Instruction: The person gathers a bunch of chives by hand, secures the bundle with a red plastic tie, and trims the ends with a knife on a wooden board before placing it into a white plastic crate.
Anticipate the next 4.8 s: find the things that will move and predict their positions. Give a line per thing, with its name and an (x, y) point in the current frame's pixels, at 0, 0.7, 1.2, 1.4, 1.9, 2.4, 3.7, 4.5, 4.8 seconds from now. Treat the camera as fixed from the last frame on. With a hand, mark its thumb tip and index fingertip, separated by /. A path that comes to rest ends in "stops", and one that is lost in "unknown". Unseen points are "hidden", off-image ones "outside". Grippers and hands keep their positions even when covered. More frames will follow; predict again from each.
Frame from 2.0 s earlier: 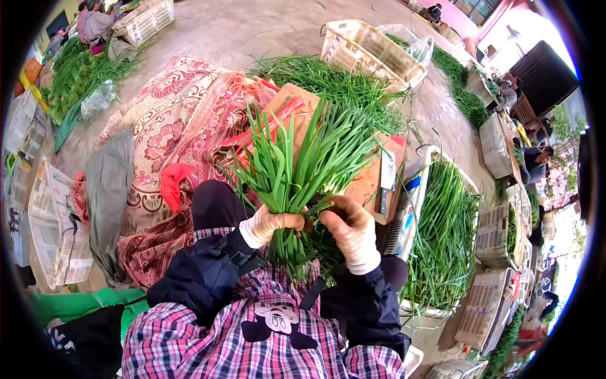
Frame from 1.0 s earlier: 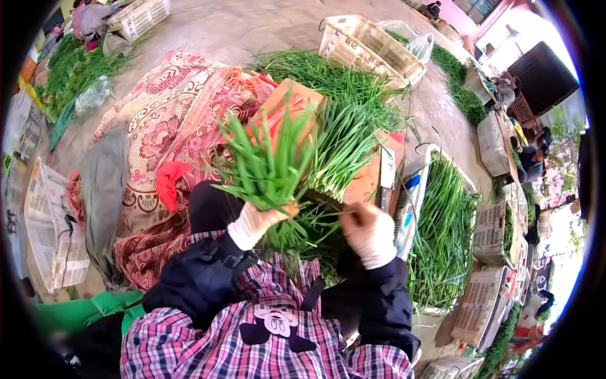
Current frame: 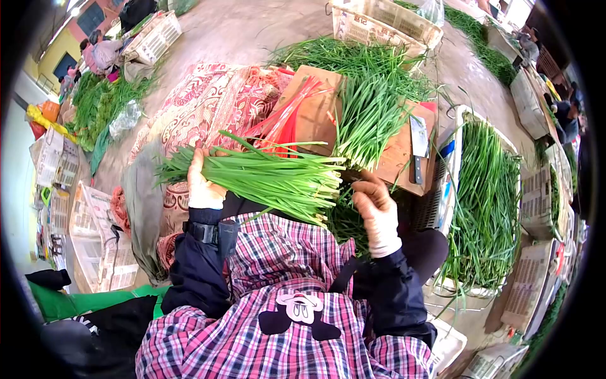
bunch of green chives: (256, 177) (246, 171) (250, 181) (257, 185) (244, 185) (246, 191) (256, 160) (247, 150) (245, 145)
left hand: (196, 149)/(210, 153) (176, 136)/(185, 144) (179, 125)/(186, 140) (185, 128)/(190, 142) (161, 128)/(168, 141) (170, 132)/(177, 140) (182, 147)/(195, 142) (169, 153)/(180, 144) (170, 150)/(181, 137)
right hand: (356, 198)/(356, 187) (361, 246)/(355, 238) (374, 234)/(384, 207) (340, 246)/(353, 223) (397, 246)/(401, 241) (332, 207)/(327, 190) (344, 212)/(338, 210) (330, 216)/(324, 224) (370, 242)/(371, 228)

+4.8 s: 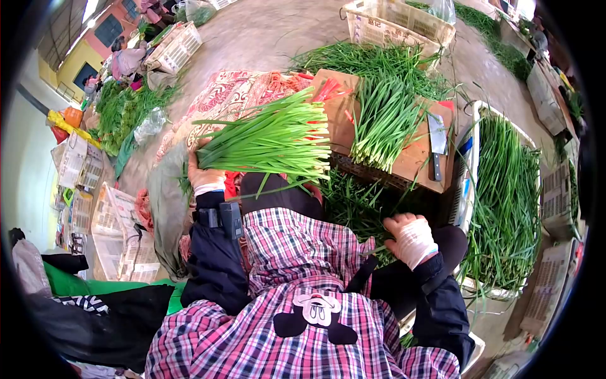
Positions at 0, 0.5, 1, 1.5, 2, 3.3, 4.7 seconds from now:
bunch of green chives: (263, 144) (267, 152) (270, 150) (267, 149) (273, 154) (273, 164) (254, 160)
left hand: (190, 149)/(200, 136) (187, 148)/(204, 140) (196, 153)/(209, 142) (197, 155)/(205, 144) (201, 157)/(208, 148) (200, 155)/(213, 150) (186, 149)/(200, 141)
right hand: (388, 241)/(389, 226) (328, 191)/(326, 175) (322, 196)/(324, 192) (377, 243)/(361, 239) (333, 176)/(331, 166) (315, 190)/(316, 166) (349, 182)/(350, 166)

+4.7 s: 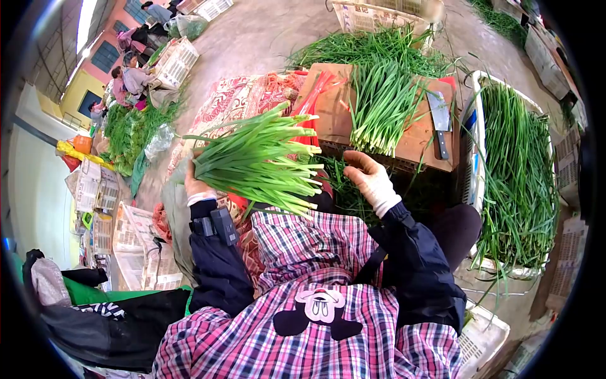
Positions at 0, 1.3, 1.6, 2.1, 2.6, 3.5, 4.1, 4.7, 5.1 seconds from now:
bunch of green chives: (254, 161) (260, 175) (261, 177) (253, 182) (246, 181) (207, 131) (247, 132) (261, 131) (263, 136)
left hand: (187, 159)/(199, 150) (184, 156)/(195, 141) (184, 158)/(196, 149) (169, 149)/(189, 140) (162, 145)/(169, 147) (134, 135)/(143, 120) (171, 126)/(183, 113) (179, 130)/(186, 124) (180, 128)/(190, 124)
right hand: (346, 171)/(346, 154) (329, 184)/(321, 174) (333, 186)/(324, 176) (319, 196)/(316, 186) (324, 205)/(325, 203) (390, 210)/(393, 202) (313, 192)/(310, 171) (321, 178)/(310, 172) (326, 176)/(317, 171)

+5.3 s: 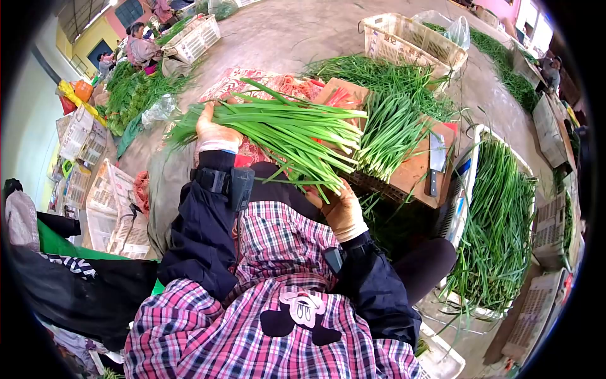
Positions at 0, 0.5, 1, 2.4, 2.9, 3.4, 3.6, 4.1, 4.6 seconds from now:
bunch of green chives: (282, 133) (300, 132) (294, 88) (304, 104) (304, 106) (291, 111) (282, 104) (287, 106) (290, 122)
left hand: (206, 103)/(215, 103) (225, 97)/(236, 93) (214, 67)/(226, 62) (226, 74)/(241, 68) (222, 70)/(234, 67) (222, 64)/(239, 64) (212, 63)/(228, 63) (203, 68)/(222, 67) (235, 61)/(251, 66)
right hand: (338, 183)/(331, 174) (360, 205)/(347, 190) (361, 234)/(370, 209) (365, 220)/(366, 216) (343, 182)/(340, 184) (363, 231)/(363, 231) (373, 232)/(374, 223) (321, 184)/(313, 177) (333, 211)/(331, 216)

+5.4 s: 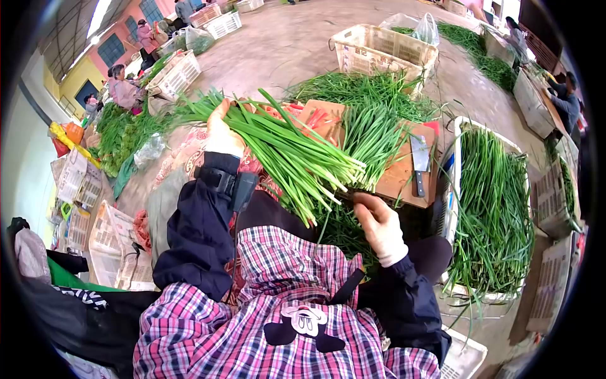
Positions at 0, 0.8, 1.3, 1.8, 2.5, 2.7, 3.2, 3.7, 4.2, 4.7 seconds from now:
bunch of green chives: (282, 152) (279, 160) (258, 149) (289, 122) (409, 193) (414, 191) (435, 174) (394, 180) stops
left hand: (226, 99)/(233, 103) (219, 115)/(232, 114) (200, 100)/(215, 102) (291, 79)/(311, 94) (413, 111)/(412, 108) (387, 179)/(381, 156) (391, 229)/(393, 186) (393, 202)/(399, 207) (388, 203)/(392, 209) (392, 211)/(393, 214)
right hand: (359, 208)/(358, 199) (345, 218)/(339, 214) (376, 232)/(380, 205) (311, 200)/(345, 136) (436, 180)/(427, 152) (437, 182)/(430, 158) (421, 169)/(429, 157) (414, 187)/(406, 188) (389, 217)/(391, 215) (392, 218)/(395, 213)

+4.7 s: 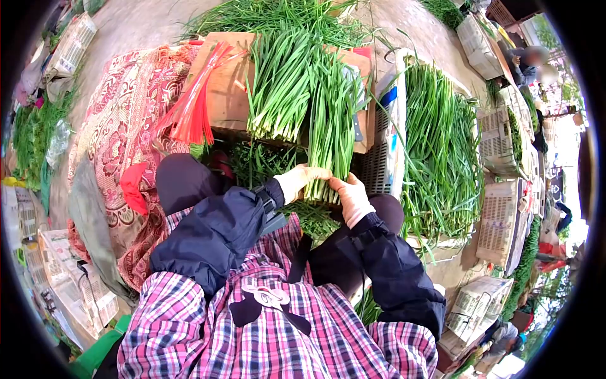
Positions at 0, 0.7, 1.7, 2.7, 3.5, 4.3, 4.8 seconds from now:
bunch of green chives: (331, 135) (332, 126) (274, 38) (268, 72) (262, 75) (273, 73) (277, 63)
left hand: (329, 173)/(330, 173) (325, 165)/(327, 170) (274, 57)/(289, 59) (270, 91)/(283, 101) (244, 93)/(247, 94) (249, 90)/(247, 94) (252, 93)/(251, 92)
right hand: (330, 179)/(332, 170) (365, 179)/(367, 159) (435, 224)/(443, 212) (254, 90)/(254, 89) (252, 93)/(245, 79) (254, 78)/(252, 62) (252, 88)/(249, 74)

